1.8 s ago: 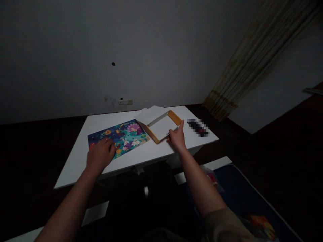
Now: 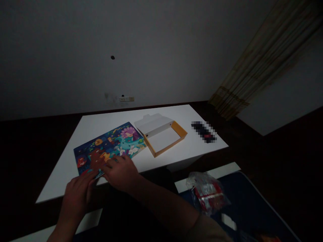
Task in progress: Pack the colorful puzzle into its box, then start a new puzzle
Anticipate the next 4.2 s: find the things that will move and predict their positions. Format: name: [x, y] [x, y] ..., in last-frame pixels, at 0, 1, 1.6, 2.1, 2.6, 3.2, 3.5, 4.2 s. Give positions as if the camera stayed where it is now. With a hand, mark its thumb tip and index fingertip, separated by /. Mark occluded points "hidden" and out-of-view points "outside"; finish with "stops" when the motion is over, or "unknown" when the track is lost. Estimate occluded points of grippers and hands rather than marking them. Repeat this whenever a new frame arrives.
colorful jigsaw puzzle: [110, 149] [110, 151] [104, 156] [108, 154] [106, 156] [105, 153] [103, 155] [103, 158]
small yellow-backed puzzle section: hidden [95, 165] [126, 157] [137, 154] [157, 151] stops
bunch of brown and yellow puzzle pieces: hidden hidden hidden hidden hidden [95, 166] [94, 168] [82, 174]
left hand: [94, 181]/[98, 174] [83, 169]/[83, 165] [91, 174]/[86, 159] [104, 181]/[104, 164] [98, 186]/[103, 172] [87, 174]/[93, 165] [91, 172]/[95, 166] [69, 174]/[79, 171]
right hand: [103, 174]/[104, 168] [106, 162]/[106, 163] [133, 155]/[133, 144] [141, 155]/[138, 151] [109, 185]/[104, 174] [111, 164]/[112, 162] [106, 167]/[105, 164] [97, 167]/[96, 164]

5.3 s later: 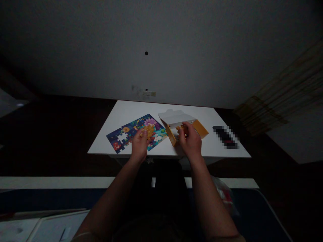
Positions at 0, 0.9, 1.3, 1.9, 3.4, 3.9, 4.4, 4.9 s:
colorful jigsaw puzzle: [138, 132] [140, 132] [140, 130] [145, 126] stops
bunch of brown and yellow puzzle pieces: [148, 132] [178, 135] [178, 135] [178, 135] hidden hidden hidden hidden
bunch of yellow-backed puzzle pieces: hidden hidden hidden hidden [179, 141] [163, 148] [181, 136] [180, 138]
dark blue puzzle section: hidden hidden hidden [122, 137] [126, 138] [126, 138] [125, 138] [127, 141]
left hand: [147, 130]/[149, 128] [137, 146]/[138, 136] [134, 148]/[136, 139] [140, 146]/[142, 142] [136, 142]/[140, 139] [164, 144]/[160, 134] [132, 153]/[132, 142] [130, 152]/[132, 147]
right hand: [181, 131]/[180, 124] [149, 155]/[146, 144] [133, 154]/[135, 140] [148, 146]/[143, 138] [180, 144]/[178, 141] [164, 150]/[160, 146] [184, 136]/[184, 131] [143, 157]/[140, 150]

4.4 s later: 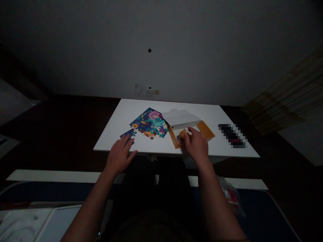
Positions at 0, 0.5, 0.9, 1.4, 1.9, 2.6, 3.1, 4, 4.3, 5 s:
colorful jigsaw puzzle: [150, 123] [150, 123] [150, 123] [150, 123] [150, 123] [150, 123] [150, 123] [149, 124] [145, 126] [141, 132]
dark blue puzzle section: [128, 135] [129, 139] [135, 139] [134, 140] [138, 142] [141, 148] [147, 153] [190, 136] hidden hidden
left hand: [135, 151]/[135, 140] [133, 149]/[135, 144] [133, 144]/[136, 140] [136, 147]/[138, 137] [133, 154]/[139, 145] [133, 156]/[141, 149] [142, 153]/[148, 148] [156, 146]/[157, 136] [150, 150]/[153, 140] [139, 155]/[148, 147]
right hand: [187, 134]/[187, 129] [145, 155]/[142, 148] [139, 154]/[138, 142] [160, 144]/[158, 141] [176, 140]/[174, 136] [146, 154]/[143, 148] [150, 154]/[146, 150] [189, 134]/[189, 127] [154, 149]/[151, 141] [150, 153]/[147, 144]

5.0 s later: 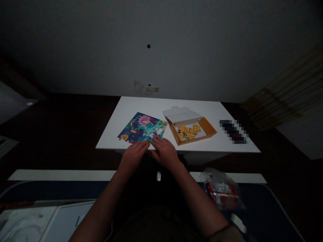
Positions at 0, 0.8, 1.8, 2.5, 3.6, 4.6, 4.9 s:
few teal yellow-backed puzzle pieces: hidden hidden hidden [147, 142] [181, 130] [190, 135] hidden
left hand: [142, 152]/[151, 145] [143, 145]/[148, 141] [137, 151]/[145, 142] [136, 150]/[144, 141] [145, 151]/[150, 146] [147, 150]/[151, 143] [145, 148]/[148, 142]
right hand: [153, 151]/[149, 142] [147, 142]/[144, 138] [155, 151]/[151, 140] [151, 144]/[149, 142] [183, 133]/[181, 128] [187, 136]/[183, 132] [150, 152]/[147, 141]

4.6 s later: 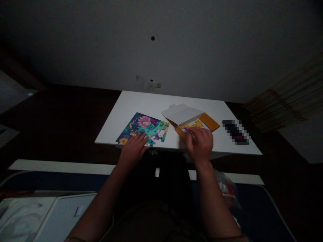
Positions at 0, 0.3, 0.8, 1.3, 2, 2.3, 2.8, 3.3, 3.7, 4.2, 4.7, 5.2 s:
colorful jigsaw puzzle: [143, 130] [144, 129] [143, 130] [144, 129] [145, 129] [146, 128] [148, 127] [147, 125] [149, 126] [147, 125] [150, 125] [153, 128]
few dark multicolored puzzle pieces: hidden hidden hidden [148, 139] [188, 129] [188, 130] hidden hidden hidden hidden hidden hidden
blue and orange puzzle section: hidden hidden hidden hidden [125, 139] [125, 139] [127, 136] [140, 136] [186, 126] hidden hidden hidden
left hand: [147, 147]/[150, 139] [144, 144]/[148, 139] [141, 149]/[149, 139] [141, 148]/[149, 137] [136, 147]/[150, 137] [138, 145]/[151, 138] [138, 142]/[149, 136] [136, 140]/[140, 135] [134, 145]/[138, 136] [134, 147]/[138, 137] [135, 151]/[144, 143] [135, 142]/[139, 136]
right hand: [188, 135]/[185, 130] [150, 149]/[147, 137] [150, 147]/[145, 139] [153, 143]/[146, 139] [192, 131]/[189, 127] [190, 131]/[187, 128] [147, 143]/[145, 132] [146, 136]/[145, 133] [191, 128]/[190, 124] [178, 132]/[174, 129] [148, 145]/[146, 134] [148, 147]/[147, 139]

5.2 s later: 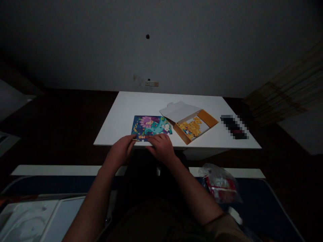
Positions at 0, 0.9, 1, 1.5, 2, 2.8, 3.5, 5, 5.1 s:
colorful jigsaw puzzle: [151, 128] [151, 128] [152, 128] [150, 129] [150, 128] [151, 127] [151, 127] [144, 129] [143, 129]
strip of blue puzzle pieces: [142, 138] [156, 131] [177, 124] [189, 131] [189, 131] [189, 131] hidden hidden hidden
stack of blue and purple puzzle pieces: hidden hidden hidden hidden [141, 143] [152, 139] [156, 143] [194, 129] [197, 130]
left hand: [134, 142]/[138, 136] [139, 146]/[139, 134] [140, 146]/[141, 135] [138, 147]/[142, 140] [137, 146]/[141, 142] [138, 144]/[141, 140] [154, 145]/[157, 139] [143, 147]/[147, 140] [143, 147]/[147, 139]
right hand: [147, 147]/[146, 139] [161, 134]/[159, 133] [179, 128]/[178, 126] [164, 138]/[161, 135] [147, 147]/[142, 141] [157, 137]/[150, 134] [160, 147]/[156, 139] [201, 125]/[199, 120] [193, 128]/[192, 123]

